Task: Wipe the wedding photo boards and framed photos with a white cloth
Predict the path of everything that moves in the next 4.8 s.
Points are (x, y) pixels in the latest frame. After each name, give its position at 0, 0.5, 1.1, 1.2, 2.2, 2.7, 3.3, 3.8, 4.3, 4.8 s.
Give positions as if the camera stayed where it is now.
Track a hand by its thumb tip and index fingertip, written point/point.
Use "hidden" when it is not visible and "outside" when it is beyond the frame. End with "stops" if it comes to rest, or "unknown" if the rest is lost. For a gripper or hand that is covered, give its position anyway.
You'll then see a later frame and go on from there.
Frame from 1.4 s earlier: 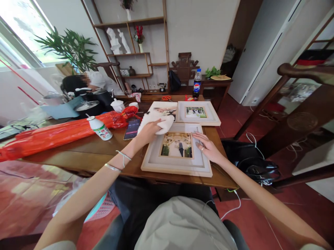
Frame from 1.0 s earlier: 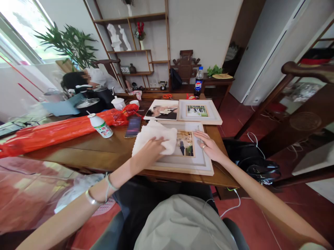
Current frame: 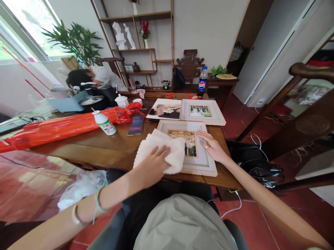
white cloth: (160, 152) (163, 126) (166, 162) (164, 154) (177, 166) (174, 127) (179, 138) (184, 150) (168, 137) (167, 151)
left hand: (162, 168)/(168, 164) (169, 137)/(170, 134) (175, 184)/(172, 181) (173, 172)/(172, 170) (189, 187)/(188, 182) (182, 139)/(183, 136) unknown

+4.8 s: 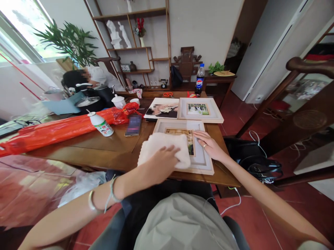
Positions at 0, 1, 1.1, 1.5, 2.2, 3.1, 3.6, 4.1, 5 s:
white cloth: (164, 151) (160, 118) (160, 121) (162, 159) (159, 122) (161, 125) (158, 159) (158, 148) (173, 161)
left hand: (173, 162)/(175, 161) (161, 128)/(165, 130) (159, 130)/(165, 131) (163, 172)/(172, 173) (159, 132)/(167, 130) (173, 133)/(170, 133) (172, 179)/(170, 175) (171, 160)/(170, 159) (188, 179)/(185, 175)

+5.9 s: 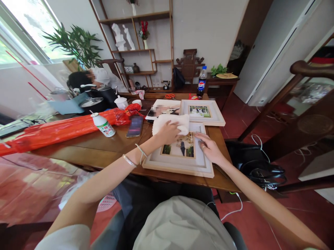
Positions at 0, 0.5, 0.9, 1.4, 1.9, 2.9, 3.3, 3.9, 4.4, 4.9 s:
white cloth: (171, 125) (187, 126) (187, 162) (167, 135) (185, 167) (149, 115) (159, 137) (157, 129) (156, 143) (158, 133)
left hand: (182, 135)/(179, 134) (197, 133)/(192, 134) (204, 177)/(196, 175) (180, 149)/(181, 144) (179, 177)/(185, 179) (146, 126)/(158, 122) (162, 150)/(166, 149) (163, 141)/(165, 138) (165, 155)/(166, 155) (167, 145)/(167, 144)

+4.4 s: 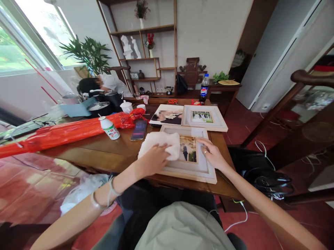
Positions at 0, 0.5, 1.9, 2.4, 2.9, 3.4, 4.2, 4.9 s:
white cloth: (159, 147) (161, 137) (169, 136) (175, 155) (175, 136) (186, 164) (182, 155) (178, 130)
left hand: (168, 159)/(168, 159) (170, 149)/(170, 148) (175, 149)/(179, 148) (182, 170)/(185, 169) (181, 148)/(185, 147) (195, 180)/(196, 178) (188, 164)/(191, 163) (178, 138)/(181, 138)

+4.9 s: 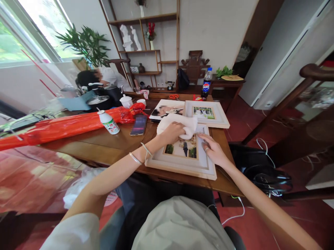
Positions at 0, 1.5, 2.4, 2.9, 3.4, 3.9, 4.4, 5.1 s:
white cloth: (177, 126) (168, 159) (160, 139) (156, 138) (159, 143) (161, 132) (162, 143) (166, 124)
left hand: (178, 134)/(181, 134) (165, 170)/(171, 175) (170, 152)/(169, 150) (164, 146)/(169, 147) (166, 157)/(167, 156) (166, 144)/(168, 142) (168, 155)/(169, 156) (171, 136)/(173, 134)

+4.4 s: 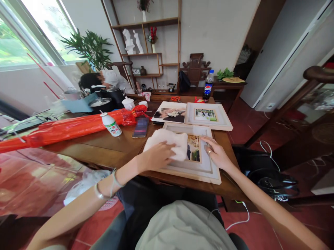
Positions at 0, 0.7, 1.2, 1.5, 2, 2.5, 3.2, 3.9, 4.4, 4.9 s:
white cloth: (165, 145) (170, 126) (176, 167) (179, 142) (184, 147) (181, 144) (171, 129) (164, 146) (167, 135) (164, 145)
left hand: (171, 158)/(172, 159) (174, 138)/(176, 136) (186, 187)/(186, 183) (186, 156)/(187, 154) (196, 161)/(195, 159) (188, 156)/(191, 155) (173, 137)/(177, 138) (170, 160)/(174, 159) (173, 146)/(176, 145) (174, 150)/(177, 147)

